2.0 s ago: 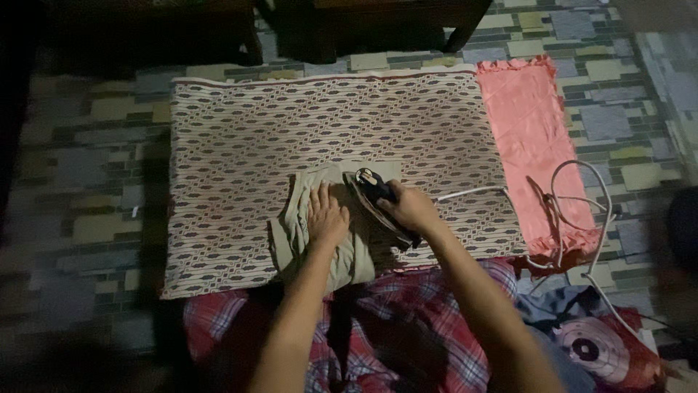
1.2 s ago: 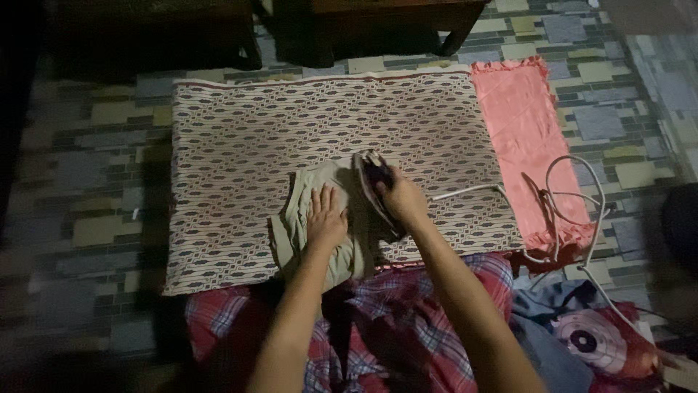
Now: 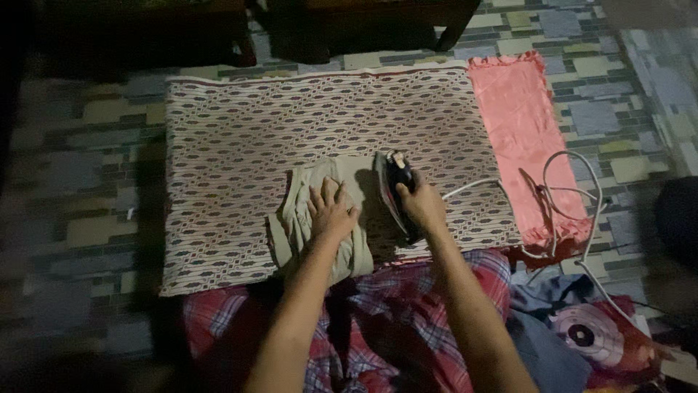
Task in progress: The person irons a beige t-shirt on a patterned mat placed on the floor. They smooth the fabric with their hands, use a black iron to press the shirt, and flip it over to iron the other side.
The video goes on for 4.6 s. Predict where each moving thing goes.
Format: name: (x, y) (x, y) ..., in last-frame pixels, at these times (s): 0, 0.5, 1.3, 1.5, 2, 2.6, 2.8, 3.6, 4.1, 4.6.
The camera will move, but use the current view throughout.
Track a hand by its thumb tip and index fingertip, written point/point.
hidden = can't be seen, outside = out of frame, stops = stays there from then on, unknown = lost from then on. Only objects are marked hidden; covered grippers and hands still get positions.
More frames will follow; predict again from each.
black clothes iron: (400, 195) (363, 171) (373, 176) (370, 177) (364, 175) (365, 166) (364, 167) (360, 186) (392, 182) (456, 163)
left hand: (356, 207)/(342, 180) (351, 214)/(333, 190) (351, 228)/(348, 221) (347, 230)/(345, 227) (346, 227)/(345, 223) (346, 226)/(346, 223) (346, 225)/(346, 222) (354, 232)/(347, 220) (356, 221)/(351, 219) (306, 187)/(300, 177)
right hand: (397, 185)/(409, 171) (362, 163)/(371, 144) (371, 164)/(383, 153) (369, 164)/(385, 160) (367, 159)/(381, 155) (366, 146)/(380, 144) (366, 150)/(381, 144) (361, 171)/(373, 155) (395, 165)/(408, 161) (450, 142)/(460, 124)

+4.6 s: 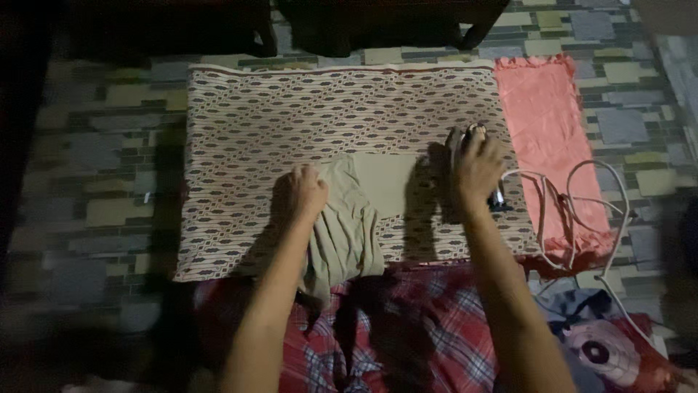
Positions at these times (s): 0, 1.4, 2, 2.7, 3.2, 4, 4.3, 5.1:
beige t-shirt: (347, 218) (324, 157) (321, 159) (368, 183) (363, 192) (291, 110) (288, 147) (279, 143)
left hand: (320, 182)/(315, 172) (268, 139)/(261, 131) (283, 180)/(278, 171) (330, 222)/(331, 163) (346, 243)/(366, 222) (312, 171)/(310, 165) (303, 224)/(303, 218) (358, 179)/(361, 175)
right hand: (469, 146)/(481, 128) (385, 135)/(393, 119) (330, 235)/(329, 220) (473, 192)/(467, 190) (481, 201)/(475, 202) (423, 136)/(421, 128) (401, 198)/(399, 196) (368, 224)/(377, 216)

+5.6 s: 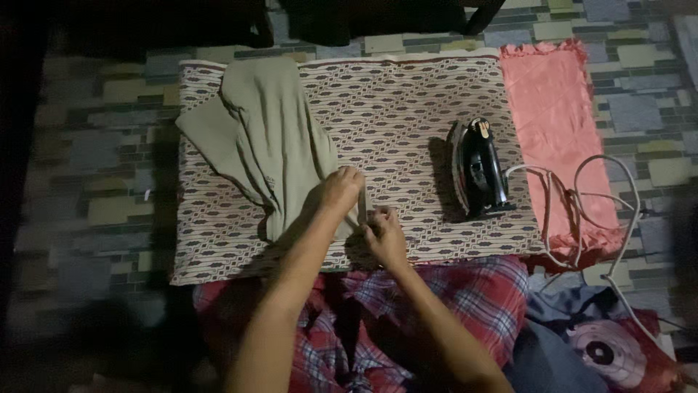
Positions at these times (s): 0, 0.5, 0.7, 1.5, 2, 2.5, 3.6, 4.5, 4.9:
black clothes iron: (478, 169) (478, 169) (478, 169) (478, 169) (478, 169) (478, 169) (454, 171) (396, 198) (392, 189)
left hand: (356, 192)/(358, 180) (382, 165)/(389, 158) (388, 160)/(388, 157) (372, 200)/(367, 182) (355, 189)/(357, 163) (362, 188)/(355, 163) (401, 215)/(406, 205) (349, 215)/(343, 190) (349, 214)/(342, 189)
right hand: (364, 227)/(370, 220) (401, 222)/(406, 198) (401, 221)/(397, 202) (378, 205)/(393, 183) (362, 187)/(365, 164) (365, 185)/(375, 159) (453, 164)/(466, 155) (392, 187)/(408, 180) (389, 176)/(407, 174)

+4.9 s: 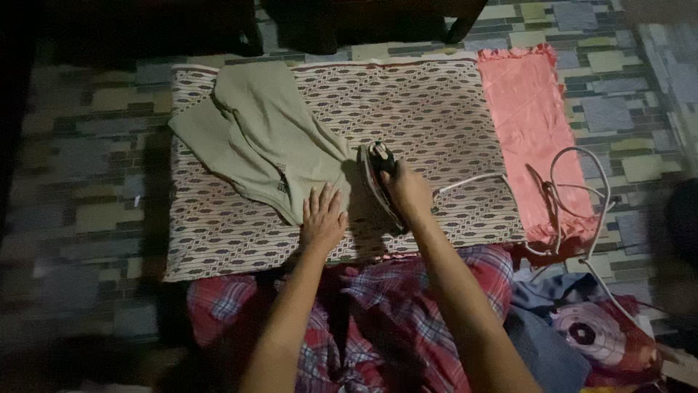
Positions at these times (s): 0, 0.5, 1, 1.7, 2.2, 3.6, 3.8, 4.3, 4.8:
black clothes iron: (386, 186) (374, 200) (369, 171) (367, 185) (368, 182) (398, 184) (403, 190) (392, 202) (392, 202)
left hand: (344, 212)/(337, 188) (332, 210)/(327, 191) (325, 218)/(319, 196) (323, 227)/(322, 196) (327, 224)/(324, 204) (331, 222)/(327, 197) stops
right hand: (383, 173)/(400, 172) (369, 181)/(378, 183) (367, 151)/(376, 153) (363, 165)/(371, 167) (363, 163)/(376, 162) (401, 173)/(411, 168) (406, 183)/(414, 170) (404, 203)/(398, 191) (399, 200)/(400, 189)

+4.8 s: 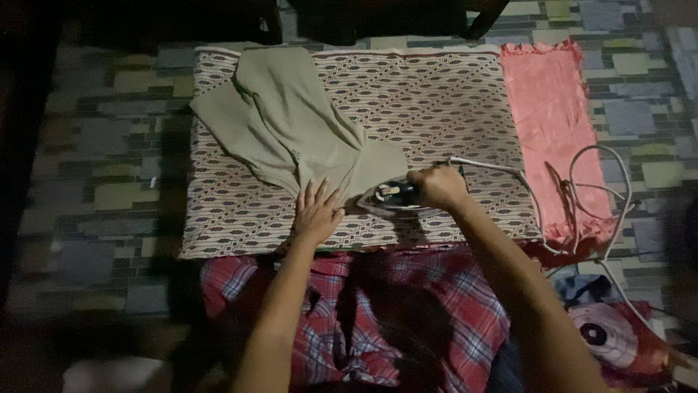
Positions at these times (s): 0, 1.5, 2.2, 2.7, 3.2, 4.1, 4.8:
black clothes iron: (405, 193) (460, 161) (466, 161) (466, 161) (458, 162) (379, 187) (364, 142)
beige t-shirt: (290, 128) (289, 131) (302, 167) (325, 199) (324, 188) (309, 187) (308, 182)
left hand: (342, 210)/(339, 186) (341, 211)/(340, 187) (338, 247)/(340, 252) (358, 177)/(355, 174) (343, 157)/(337, 133) (344, 191)/(333, 174) (346, 203)/(338, 192)
right hand: (412, 192)/(414, 180) (441, 164)/(452, 146) (407, 248)/(390, 246) (426, 195)/(424, 189) (464, 147)/(474, 124) (378, 180)/(389, 161) (362, 133)/(377, 119)

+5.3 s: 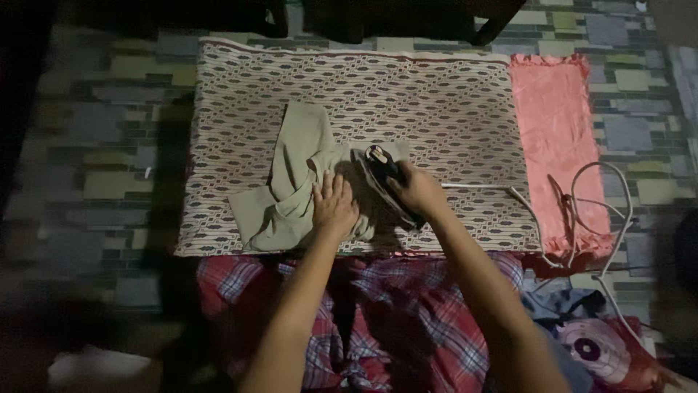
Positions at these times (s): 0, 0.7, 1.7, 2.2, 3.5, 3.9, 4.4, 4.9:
black clothes iron: (388, 186) (405, 180) (415, 191) (446, 178) (509, 180) stops
beige t-shirt: (308, 186) (310, 185) (314, 187) (314, 186) (353, 174) (365, 161) (324, 158) (318, 172)
left hand: (354, 204)/(344, 177) (356, 198)/(345, 171) (355, 204)/(345, 175) (356, 201)/(344, 174) (356, 111)/(353, 104) (379, 99)/(375, 88) (263, 73)/(262, 71) (158, 87)/(157, 81)
right hand: (390, 180)/(400, 163) (405, 171)/(420, 166) (417, 178)/(434, 176) (447, 165)/(462, 159) (418, 176)/(420, 179) (415, 175)/(418, 169) (388, 209)/(397, 196) (459, 222)/(456, 208)

